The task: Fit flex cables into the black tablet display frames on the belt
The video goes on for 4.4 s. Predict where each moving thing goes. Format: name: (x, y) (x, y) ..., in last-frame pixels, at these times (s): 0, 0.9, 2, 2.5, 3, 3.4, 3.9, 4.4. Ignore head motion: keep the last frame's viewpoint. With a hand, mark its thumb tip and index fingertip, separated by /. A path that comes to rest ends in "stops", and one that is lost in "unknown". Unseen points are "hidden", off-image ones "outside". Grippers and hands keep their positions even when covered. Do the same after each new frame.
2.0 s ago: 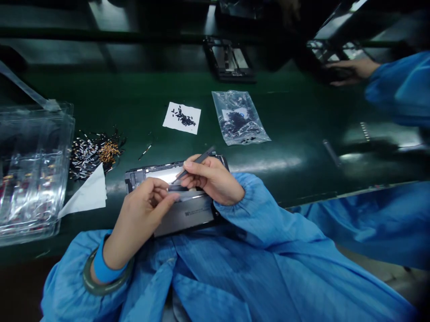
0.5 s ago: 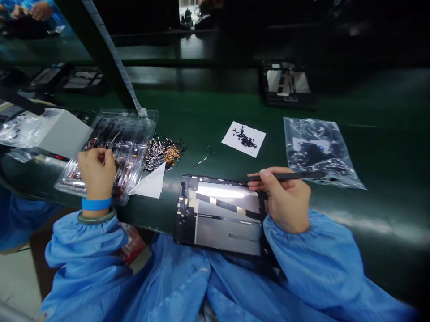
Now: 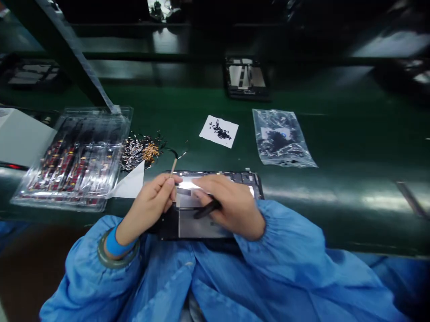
black tweezers: (207, 208) (219, 178) (229, 186) (213, 192) (211, 191) (216, 193) (229, 197) (230, 197)
thin black flex cable: (174, 164) (201, 191) hidden hidden hidden hidden hidden hidden
left hand: (177, 179)/(179, 189) (205, 197)/(206, 207) unknown
right hand: (200, 191)/(189, 185) (202, 177)/(196, 180) (231, 174)/(222, 166) (222, 179)/(215, 175) (223, 179)/(215, 178) (224, 181)/(217, 179) (236, 185)/(226, 179) (235, 185)/(226, 179)

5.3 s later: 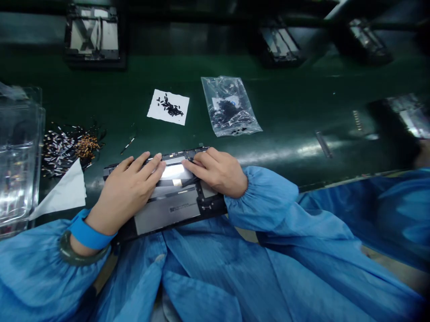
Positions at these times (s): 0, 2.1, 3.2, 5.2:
black tweezers: (191, 182) (235, 185) hidden hidden
black tablet display frame: (165, 195) (107, 151) (170, 194) outside
left hand: (152, 180)/(165, 166) (178, 181)/(156, 201) (145, 160)/(139, 161) unknown
right hand: (196, 165)/(184, 161) (218, 194)/(202, 174) unknown

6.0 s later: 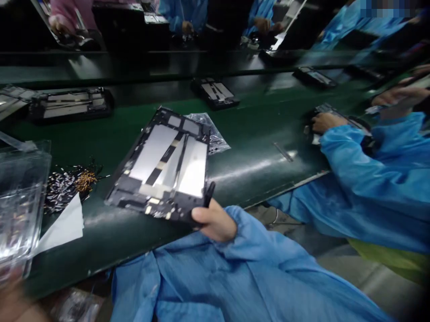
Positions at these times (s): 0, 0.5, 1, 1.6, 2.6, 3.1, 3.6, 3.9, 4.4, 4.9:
black tweezers: (209, 194) (256, 168) (228, 152) (229, 151) outside hidden outside (112, 183) (163, 176) (159, 169)
black tablet display frame: (165, 166) (142, 236) (155, 229) (154, 230) (168, 201) (166, 213) (161, 228) stops
right hand: (190, 213)/(173, 197) (265, 151)/(237, 170) (214, 150)/(215, 150) (213, 149)/(216, 150) unknown

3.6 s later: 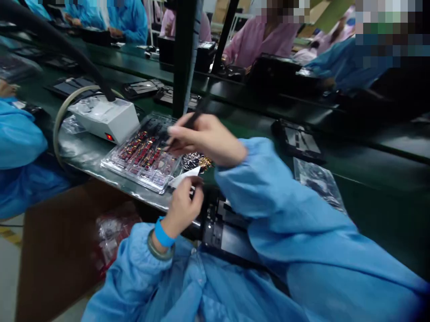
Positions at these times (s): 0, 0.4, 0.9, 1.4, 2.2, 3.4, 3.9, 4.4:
black tweezers: (188, 124) (269, 173) (287, 193) (309, 187) (276, 193) (295, 190) (277, 215) (259, 216)
thin black flex cable: hidden hidden hidden hidden (229, 176) (269, 187) hidden hidden
left hand: (198, 185)/(199, 180) (167, 151)/(158, 144) (165, 142)/(157, 138) unknown
right hand: (159, 129)/(171, 135) (255, 171)/(256, 177) (269, 185)/(265, 192) (290, 180)/(275, 180) (261, 187)/(256, 189) (265, 187)/(262, 193) (278, 207)/(267, 201) (271, 208)/(259, 205)

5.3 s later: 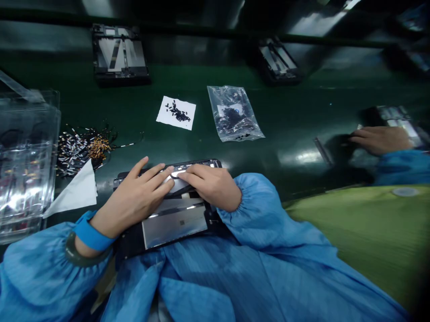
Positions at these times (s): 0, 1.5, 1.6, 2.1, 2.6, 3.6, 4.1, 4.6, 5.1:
black tweezers: (185, 190) (192, 194) (192, 194) (234, 180) (245, 179) hidden hidden (149, 42) (135, 151)
black tablet display frame: (170, 210) (170, 210) (170, 210) (174, 203) hidden hidden (157, 63) (28, 26) (28, 26)
left hand: (162, 190)/(172, 182) (163, 190)/(176, 177) (163, 189)/(175, 177) (166, 167)/(159, 167) unknown
right hand: (189, 177)/(179, 176) (195, 181)/(188, 176) (198, 180)/(190, 176) (222, 181)/(225, 184) (227, 188)/(220, 173) unknown

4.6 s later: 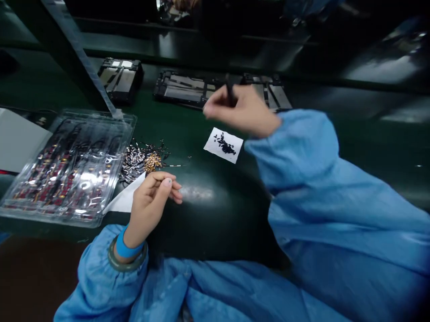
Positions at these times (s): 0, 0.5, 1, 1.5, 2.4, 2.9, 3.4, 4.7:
black tweezers: (230, 91) (200, 180) (206, 198) (199, 206) (280, 153) (289, 107) hidden (337, 196)
black tablet display frame: (267, 92) (267, 92) (267, 92) (267, 92) (267, 92) (267, 92) hidden (204, 224)
clear plastic bag of small black parts: (292, 157) (292, 157) (292, 157) (292, 157) (277, 154) (281, 155) hidden (291, 155)
left hand: (173, 179)/(174, 180) (177, 186)/(175, 185) (183, 192)/(180, 195) (180, 193)/(176, 199) (180, 196)/(176, 200) (180, 192)/(175, 195) (186, 196)/(181, 201) (176, 200)/(175, 181)
right hand: (205, 112)/(210, 110) (182, 189)/(182, 185) (182, 200)/(181, 198) (178, 203)/(178, 201) (278, 156)/(273, 152) (276, 121)/(274, 124) unknown

